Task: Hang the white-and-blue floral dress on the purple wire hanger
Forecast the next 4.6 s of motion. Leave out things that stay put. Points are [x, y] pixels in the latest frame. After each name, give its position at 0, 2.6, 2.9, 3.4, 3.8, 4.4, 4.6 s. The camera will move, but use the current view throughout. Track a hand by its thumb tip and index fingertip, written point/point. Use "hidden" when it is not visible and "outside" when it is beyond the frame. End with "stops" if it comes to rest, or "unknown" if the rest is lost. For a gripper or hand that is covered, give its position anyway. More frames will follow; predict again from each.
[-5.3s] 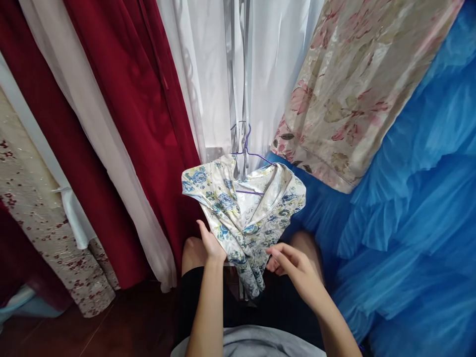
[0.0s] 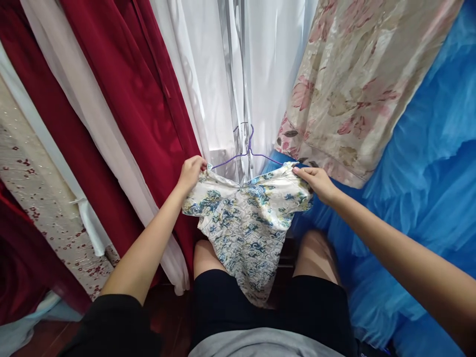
white-and-blue floral dress: [247, 220] [242, 225] [243, 228] [253, 221] [253, 219] [253, 219] [259, 217]
left hand: [205, 161]/[208, 166] [226, 231]/[217, 218] [226, 227]/[216, 218] [264, 239]/[270, 239] [263, 237]/[265, 236] [264, 238]/[268, 235] [250, 208]/[252, 207]
right hand: [293, 167]/[297, 175] [256, 227]/[257, 231] [262, 229]/[267, 239] [266, 238]/[273, 247] [264, 242]/[266, 240] [264, 244]/[269, 249] [261, 252]/[267, 253]

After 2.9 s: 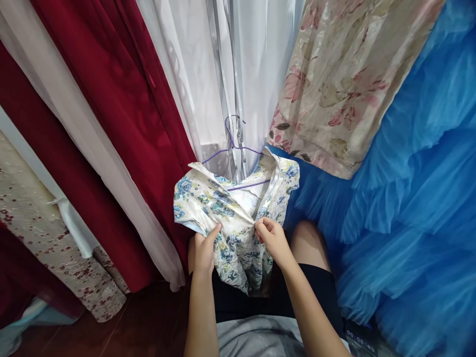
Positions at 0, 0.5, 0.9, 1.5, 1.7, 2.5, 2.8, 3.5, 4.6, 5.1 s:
white-and-blue floral dress: [237, 223] [246, 216] [246, 214] [245, 213] [252, 211] [242, 216] [241, 213] [253, 222] [294, 236] [256, 216]
left hand: [219, 223]/[209, 214] [257, 232]/[263, 232] [256, 231]/[258, 229] [256, 231]/[260, 228] [242, 203]/[244, 201] [238, 170]/[247, 165] [224, 161]/[228, 159] [206, 204]/[203, 211] [261, 254]/[258, 256] [217, 212]/[214, 215]
right hand: [255, 223]/[260, 233] [259, 232]/[266, 240] [257, 236]/[259, 233] [257, 238]/[262, 242] [254, 245]/[260, 246] [244, 174]/[242, 185] [241, 178]/[243, 188] [260, 203]/[259, 210] [310, 175]/[308, 178] [255, 157]/[259, 159]

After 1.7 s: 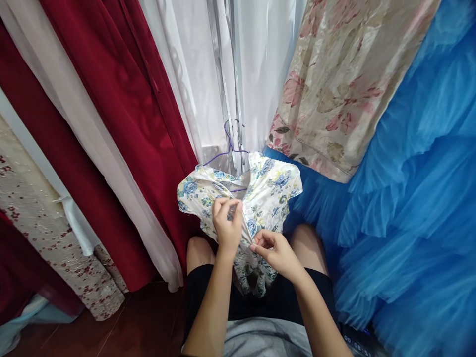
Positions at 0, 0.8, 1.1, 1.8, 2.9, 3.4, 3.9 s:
white-and-blue floral dress: [249, 213] [239, 218] [238, 215] [250, 224] [290, 239] [253, 218] [237, 208]
left hand: [240, 205]/[242, 204] [236, 173]/[245, 168] [223, 164]/[226, 162] [206, 205]/[202, 212] [257, 256]/[255, 258] [215, 214]/[212, 216] [185, 173]/[188, 173]
right hand: [251, 247]/[256, 248] [242, 177]/[240, 187] [239, 181]/[241, 191] [257, 205]/[256, 212] [306, 179]/[304, 182] [253, 160]/[257, 162] [257, 162]/[259, 162]

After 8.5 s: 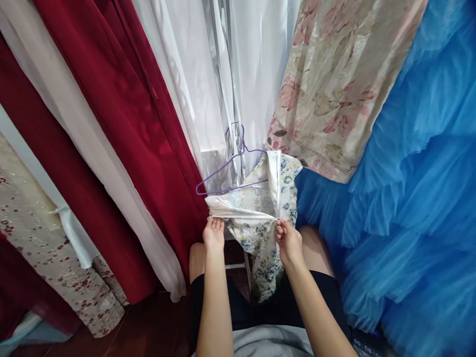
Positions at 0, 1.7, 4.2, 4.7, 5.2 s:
white-and-blue floral dress: [262, 220] [247, 229] hidden hidden [233, 225]
purple wire hanger: [244, 168] [244, 168] hidden hidden [233, 170]
left hand: [212, 219]/[212, 218] [200, 206]/[205, 206] unknown
right hand: [280, 219]/[278, 225] [266, 186]/[263, 179] [365, 312]/[283, 244] [313, 264]/[279, 263] [246, 234]/[248, 235]

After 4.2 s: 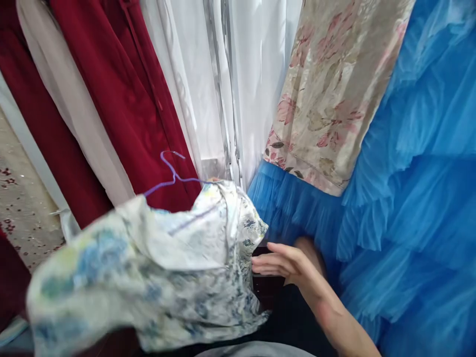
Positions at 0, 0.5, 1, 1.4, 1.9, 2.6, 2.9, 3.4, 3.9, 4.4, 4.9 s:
white-and-blue floral dress: hidden hidden [227, 232] [225, 231] [236, 228] [238, 225] [236, 227] [232, 227] [238, 224] [247, 275] [281, 245]
right hand: [333, 320]/[267, 253] [298, 274]/[267, 272] [240, 242]/[242, 243] [250, 242]/[249, 251] [252, 252]/[256, 254] [248, 272]/[256, 279] [245, 235]/[249, 246] [233, 195]/[238, 207] [241, 219]/[244, 230] [249, 256]/[247, 251] [298, 186]/[298, 186]

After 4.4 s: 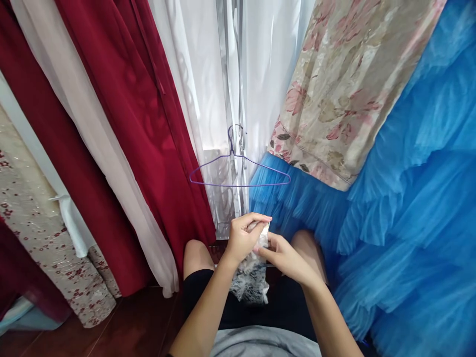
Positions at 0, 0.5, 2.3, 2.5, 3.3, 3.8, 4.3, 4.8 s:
white-and-blue floral dress: [251, 266] [285, 237] [254, 201] [251, 207] [243, 223] [248, 228] [243, 222] [247, 221]
purple wire hanger: [237, 171] [237, 171] [225, 150] [235, 156] [258, 171] [243, 170] stops
left hand: [266, 221]/[268, 220] [255, 245]/[248, 252] [204, 168]/[204, 167] unknown
right hand: [254, 248]/[251, 242] [305, 179]/[305, 179] [297, 147]/[292, 159] [253, 246]/[237, 236] [285, 196]/[290, 174] [282, 195]/[285, 172] [252, 241]/[261, 252] [257, 244]/[268, 255]

